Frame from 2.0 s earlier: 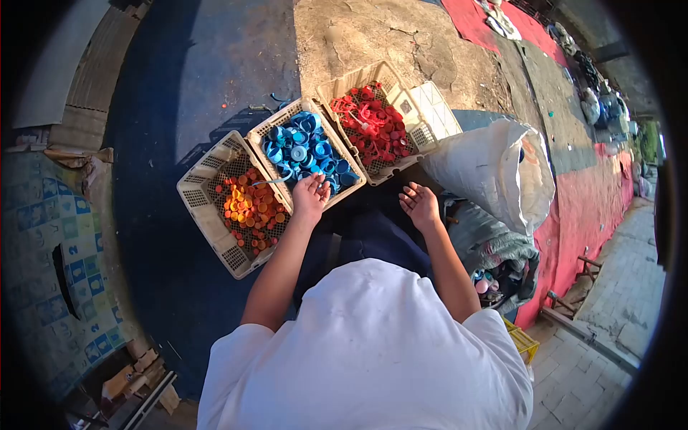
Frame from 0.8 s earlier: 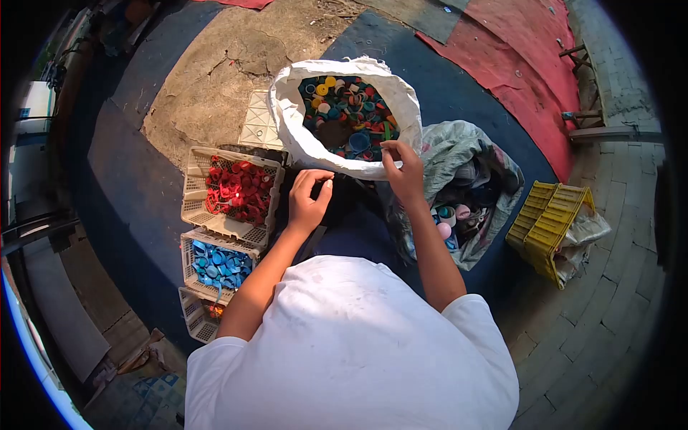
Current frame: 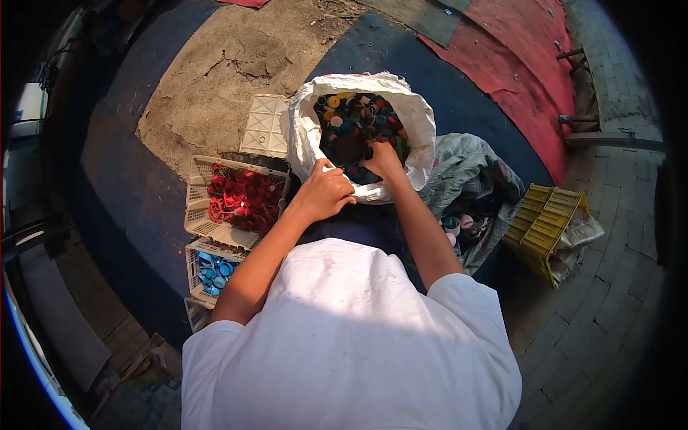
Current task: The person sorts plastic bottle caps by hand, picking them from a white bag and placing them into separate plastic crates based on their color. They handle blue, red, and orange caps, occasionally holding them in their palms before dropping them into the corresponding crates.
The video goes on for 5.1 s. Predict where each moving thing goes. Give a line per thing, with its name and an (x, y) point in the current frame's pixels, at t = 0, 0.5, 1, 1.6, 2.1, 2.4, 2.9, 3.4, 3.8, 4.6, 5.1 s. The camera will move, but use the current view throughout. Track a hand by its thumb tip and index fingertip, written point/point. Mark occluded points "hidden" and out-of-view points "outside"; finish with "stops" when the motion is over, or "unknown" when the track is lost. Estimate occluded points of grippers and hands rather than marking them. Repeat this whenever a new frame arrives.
handful of blue bottle caps: (382, 149) (381, 139) (343, 144) (315, 150) (305, 160) (301, 158) (301, 147) (318, 139) (328, 133) (311, 137) (301, 140)
left hand: (353, 201)/(349, 196) (342, 131)/(350, 129) (324, 123)/(347, 123) (304, 133)/(319, 125) (291, 143)/(311, 136) (285, 141)/(307, 133) (285, 130)/(306, 121) (300, 120)/(324, 111) (307, 110)/(338, 108) (303, 115)/(328, 108) (290, 119)/(311, 110)
right hand: (363, 163)/(368, 145) (377, 132)/(381, 131) (334, 161)/(347, 139) (366, 140)/(368, 133) (340, 134)/(342, 119) (341, 134)/(348, 119) (352, 127)/(362, 120) (369, 136)/(382, 132) (339, 156)/(350, 145) (302, 163)/(299, 134) (369, 127)/(370, 122)

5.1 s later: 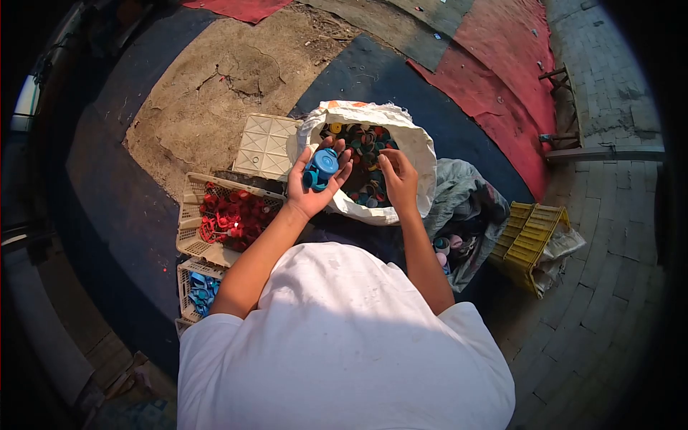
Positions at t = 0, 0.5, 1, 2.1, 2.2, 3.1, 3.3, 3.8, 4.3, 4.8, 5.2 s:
handful of blue bottle caps: (320, 169) (315, 172) (313, 177) (307, 157) (303, 161) (256, 258) (239, 279) (229, 314) (226, 311) (222, 303) (222, 303)
left hand: (309, 147)/(330, 139) (307, 150)/(328, 140) (298, 156)/(320, 144) (274, 152)/(291, 131) (269, 158)/(287, 136) (221, 303)/(221, 280) (207, 330)/(204, 311) (207, 357)/(204, 347) (205, 349)/(205, 338) (209, 345)/(211, 333) (222, 338)/(225, 327)
right hand: (381, 158)/(381, 153) (375, 151)/(381, 143) (372, 147)/(377, 146) (336, 142)/(321, 127) (333, 148)/(316, 133) (248, 271)/(234, 263) (225, 297)/(215, 291) (211, 333)/(209, 326) (210, 327)/(210, 324) (213, 324)/(217, 317) (246, 309)/(246, 309)

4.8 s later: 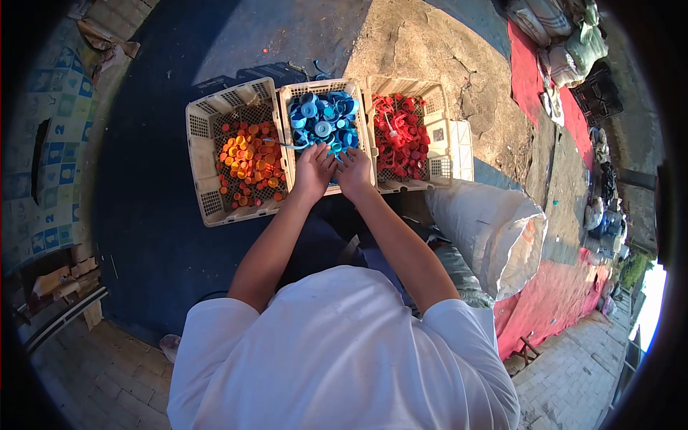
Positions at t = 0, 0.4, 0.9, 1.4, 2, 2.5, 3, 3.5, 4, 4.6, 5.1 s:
left hand: (313, 144)/(325, 144) (339, 164)/(350, 165) (428, 187)/(431, 194) (506, 252)/(507, 249) (500, 269)/(509, 267) (508, 255)/(507, 258) (512, 263)/(515, 264) (517, 267)/(520, 268) (538, 257)/(534, 252) (534, 247)/(535, 255) unknown
right hand: (353, 148)/(345, 147) (397, 191)/(388, 188) (458, 276)/(455, 269) (490, 295)/(490, 290) (519, 283)/(519, 280) (491, 257)/(492, 256) (494, 259)/(494, 259) (497, 260)/(496, 260) (533, 266)/(534, 265) (508, 245)/(508, 246) (499, 237)/(498, 238)

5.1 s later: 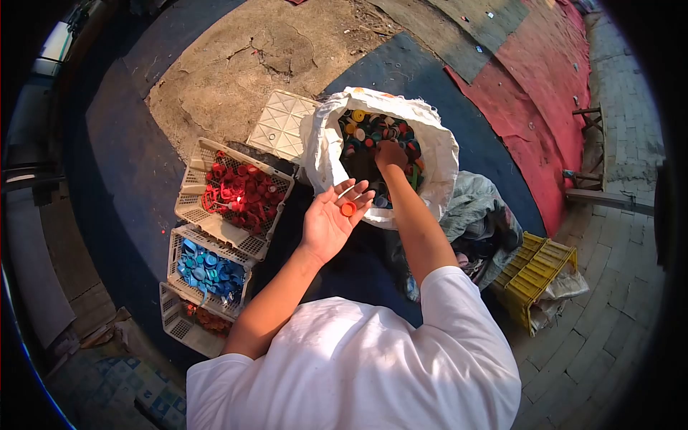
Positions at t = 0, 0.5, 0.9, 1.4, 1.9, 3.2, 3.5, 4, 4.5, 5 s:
handful of orange and red bottle caps: (357, 200) (352, 203) (364, 196) (355, 201) (349, 203) (359, 199) (333, 190) (301, 182) stops
right hand: (376, 150)/(379, 149) (396, 145)/(399, 143) (387, 175)/(387, 170) (418, 162)/(417, 153) (382, 152)/(383, 149) (354, 222)/(351, 211) (381, 198)/(385, 184) (368, 142)/(374, 141) stops

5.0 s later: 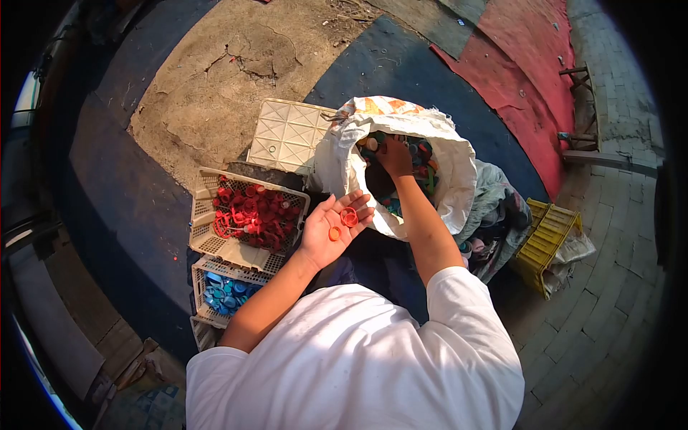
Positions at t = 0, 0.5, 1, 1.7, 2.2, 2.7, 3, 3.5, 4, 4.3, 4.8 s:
handful of orange and red bottle caps: (344, 221) (355, 224) (371, 233) (405, 203) (417, 196) (399, 198) (383, 203) (376, 212) stops
small blue bottle cap: hidden hidden hidden (441, 184) (438, 182) (436, 170) hidden hidden hidden hidden hidden
left hand: (332, 197)/(359, 193) (337, 201)/(363, 191) (355, 210)/(380, 200) (399, 179)/(419, 175) (414, 167)/(429, 168) (396, 173)/(413, 170) (379, 180)/(395, 172) (368, 190)/(389, 181) stops
right hand: (380, 150)/(384, 149) (380, 152)/(380, 146) (385, 155)/(387, 144) (449, 189)/(445, 178) (435, 190)/(443, 174) (443, 164)/(437, 164) (406, 176)/(397, 175) (417, 169)/(415, 166) (414, 175)/(411, 168) stops

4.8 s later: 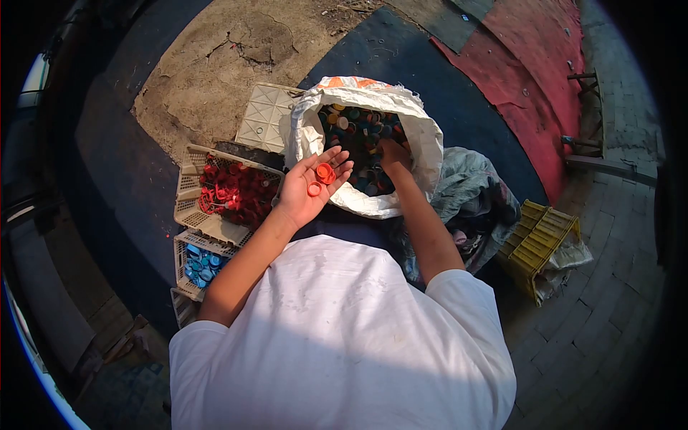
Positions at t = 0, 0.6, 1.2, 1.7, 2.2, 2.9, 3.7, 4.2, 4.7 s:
handful of orange and red bottle caps: (321, 177) (319, 174) (316, 175) (316, 176) (315, 178) (315, 177) (338, 162) (337, 165) (329, 167)
small blue bottle cap: hidden hidden hidden hidden hidden (387, 132) (350, 147) (386, 130) hidden
right hand: (385, 155)/(380, 148) (384, 156)/(382, 147) (383, 156)/(380, 150) (384, 153)/(383, 147) (382, 154)/(381, 148) (382, 143)/(390, 135) (358, 161)/(366, 145) (394, 135)/(402, 129) (384, 148)/(385, 144)

